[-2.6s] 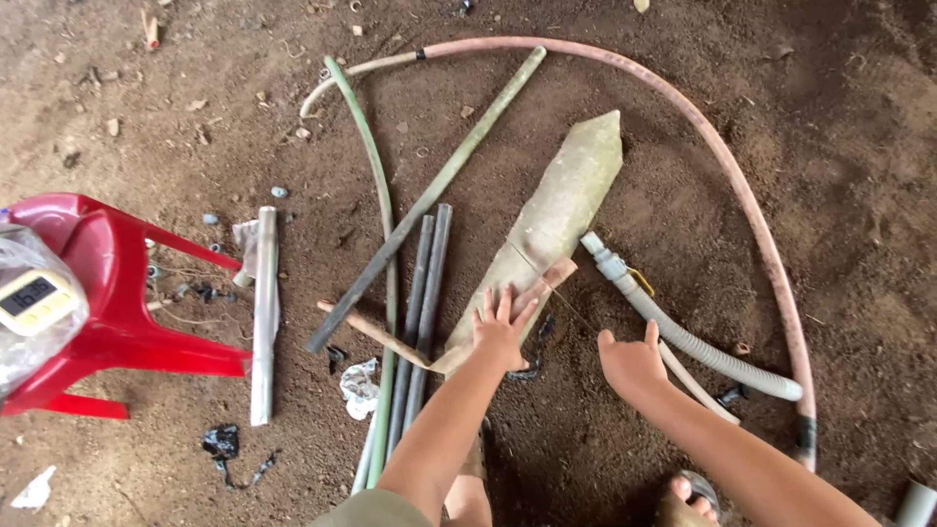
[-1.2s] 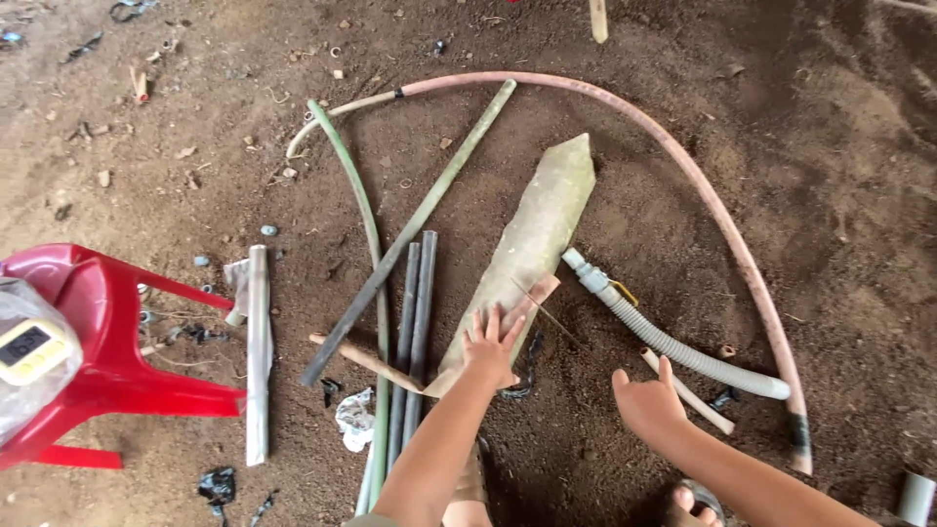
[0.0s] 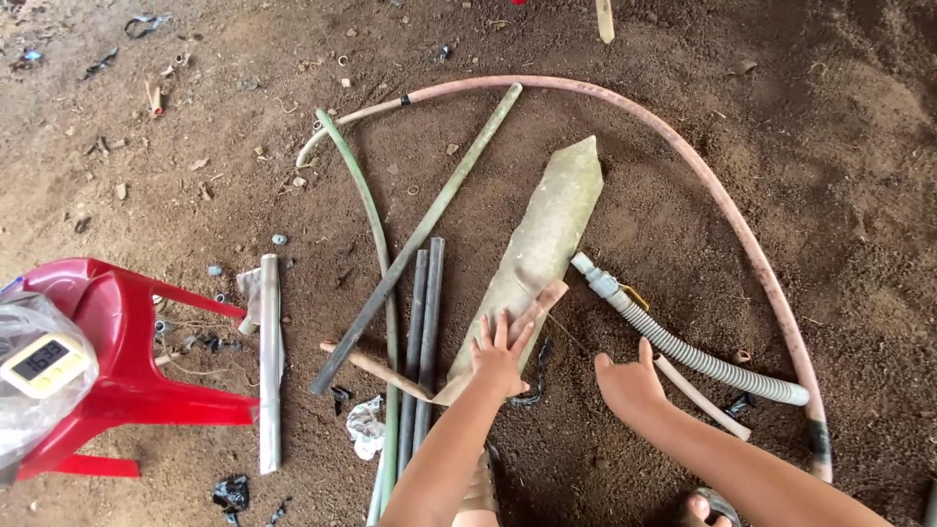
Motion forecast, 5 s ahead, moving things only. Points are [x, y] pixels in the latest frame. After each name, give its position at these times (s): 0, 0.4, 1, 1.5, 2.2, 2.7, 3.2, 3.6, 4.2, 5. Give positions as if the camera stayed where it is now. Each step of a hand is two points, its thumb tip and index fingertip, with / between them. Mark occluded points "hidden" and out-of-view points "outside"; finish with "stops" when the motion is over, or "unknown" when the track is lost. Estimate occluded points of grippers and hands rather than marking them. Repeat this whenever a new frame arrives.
thin hacksaw blade with wrapped handle: [564, 328] [589, 353] [565, 329] [598, 356] [598, 356] [559, 323] [601, 362] [562, 327] [598, 360] [597, 361]
right hand: [628, 386]/[612, 358] [664, 418]/[647, 386] [637, 387]/[618, 355] [669, 422]/[655, 389] [667, 421]/[655, 387] [632, 385]/[611, 361] [677, 436]/[663, 405] [628, 389]/[610, 357] [677, 426]/[651, 391] [683, 439]/[657, 412]

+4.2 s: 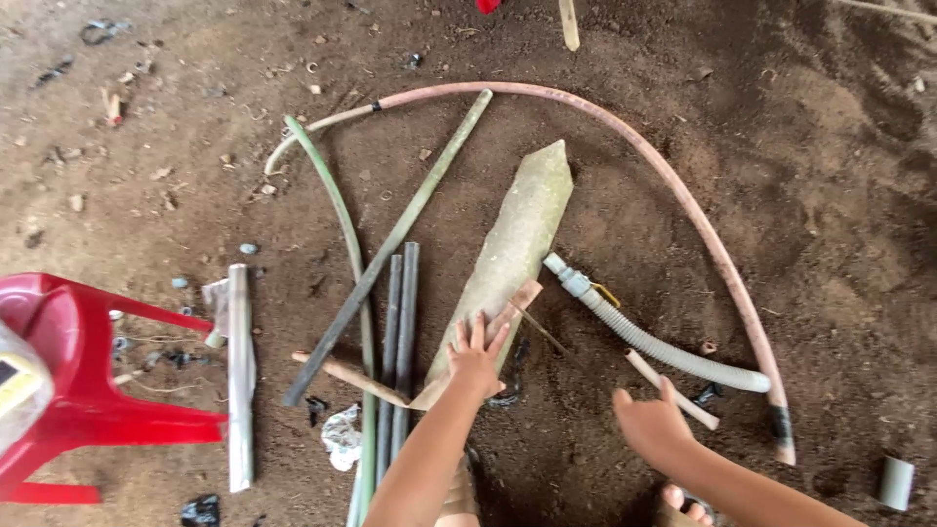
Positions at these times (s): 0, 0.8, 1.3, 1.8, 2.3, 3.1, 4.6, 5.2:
thin hacksaw blade with wrapped handle: [571, 357] [570, 358] [536, 326] [572, 357] [535, 329] [533, 326] [570, 358] [544, 335]
right hand: [648, 416]/[622, 384] [653, 428]/[629, 404] [608, 381]/[584, 354] [643, 420]/[626, 387] [592, 377]/[579, 350] [594, 377]/[581, 352] [637, 418]/[623, 388] [611, 392]/[590, 362]

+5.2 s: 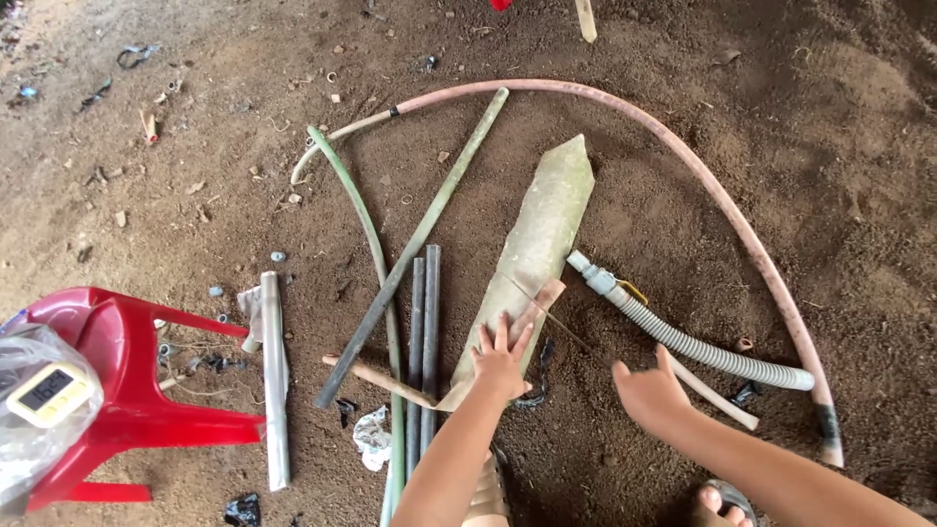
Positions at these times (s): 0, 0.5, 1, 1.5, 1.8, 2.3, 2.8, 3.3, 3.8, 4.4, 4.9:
thin hacksaw blade with wrapped handle: [575, 337] [586, 350] [581, 343] [574, 335] [561, 322] [599, 348] [580, 337] [580, 338] [581, 344] [556, 320] [590, 356]
right hand: [648, 396]/[625, 364] [657, 406]/[637, 378] [660, 397]/[626, 370] [642, 388]/[625, 361] [622, 374]/[613, 345] [676, 405]/[660, 390] [658, 394]/[636, 368] [650, 392]/[632, 364] [652, 398]/[631, 366] [631, 372]/[606, 348] [656, 415]/[648, 398]

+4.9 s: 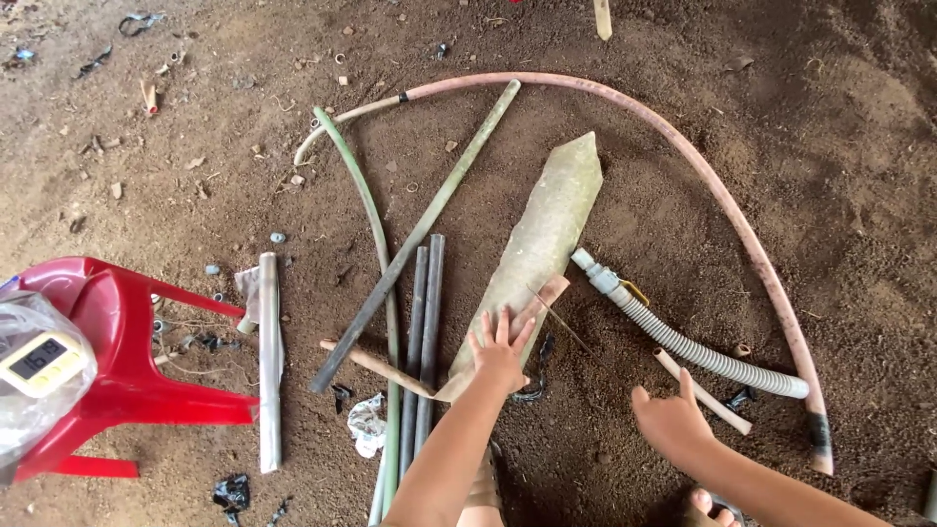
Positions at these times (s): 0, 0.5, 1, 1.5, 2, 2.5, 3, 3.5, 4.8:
thin hacksaw blade with wrapped handle: [590, 353] [553, 319] [594, 352] [567, 324] [596, 348] [573, 328] [586, 343] [595, 351] [589, 339]
right hand: [654, 414]/[647, 396] [617, 372]/[605, 351] [667, 411]/[655, 391] [641, 385]/[621, 361] [669, 405]/[651, 385] [644, 383]/[625, 361] [649, 399]/[635, 369] [662, 408]/[647, 380] [655, 398]/[643, 378]

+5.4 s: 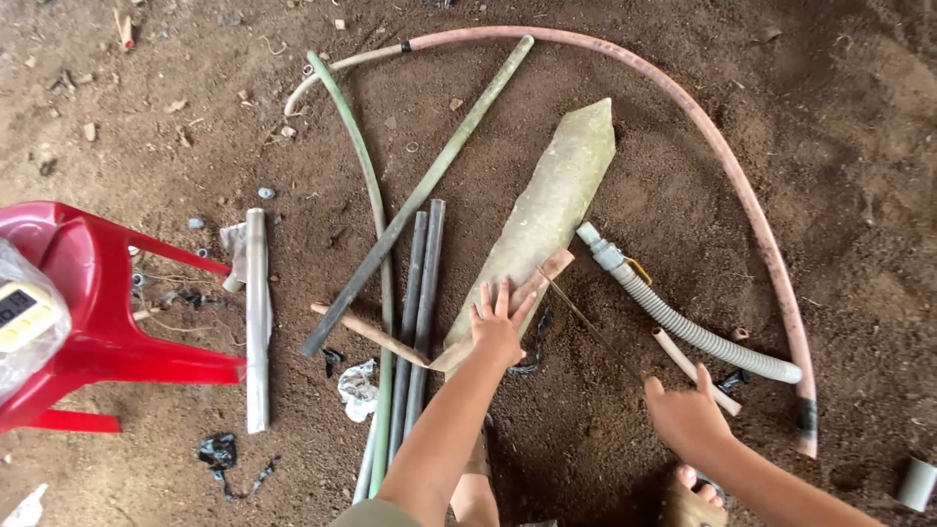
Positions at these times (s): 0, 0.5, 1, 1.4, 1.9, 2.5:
thin hacksaw blade with wrapped handle: [602, 338] [551, 286] [608, 336] [551, 283] [612, 338] [579, 311]
left hand: [520, 354]/[533, 293] [517, 355]/[531, 292] [538, 361]/[534, 293] stops
right hand: [671, 408]/[661, 384] [611, 340]/[599, 306] [668, 401]/[666, 380] [624, 335]/[604, 315] [674, 405]/[667, 379] [642, 374]/[631, 349]

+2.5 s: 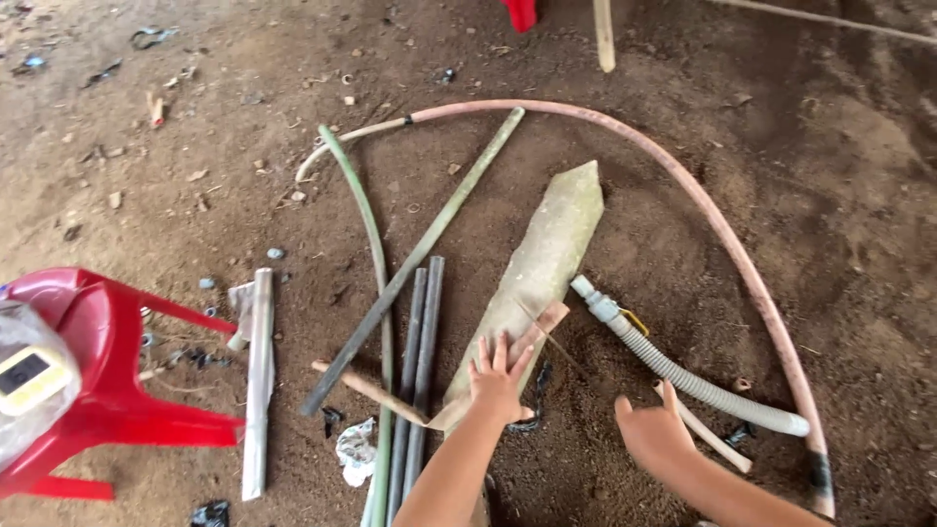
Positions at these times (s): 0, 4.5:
thin hacksaw blade with wrapped handle: [577, 365] [866, 367]
bent, partly flattened pinkish-brown pipe: [451, 414] [474, 377]
left hand: [535, 416]/[530, 345] [498, 339]/[503, 332]
right hand: [643, 430]/[631, 403] [739, 450]/[739, 452]

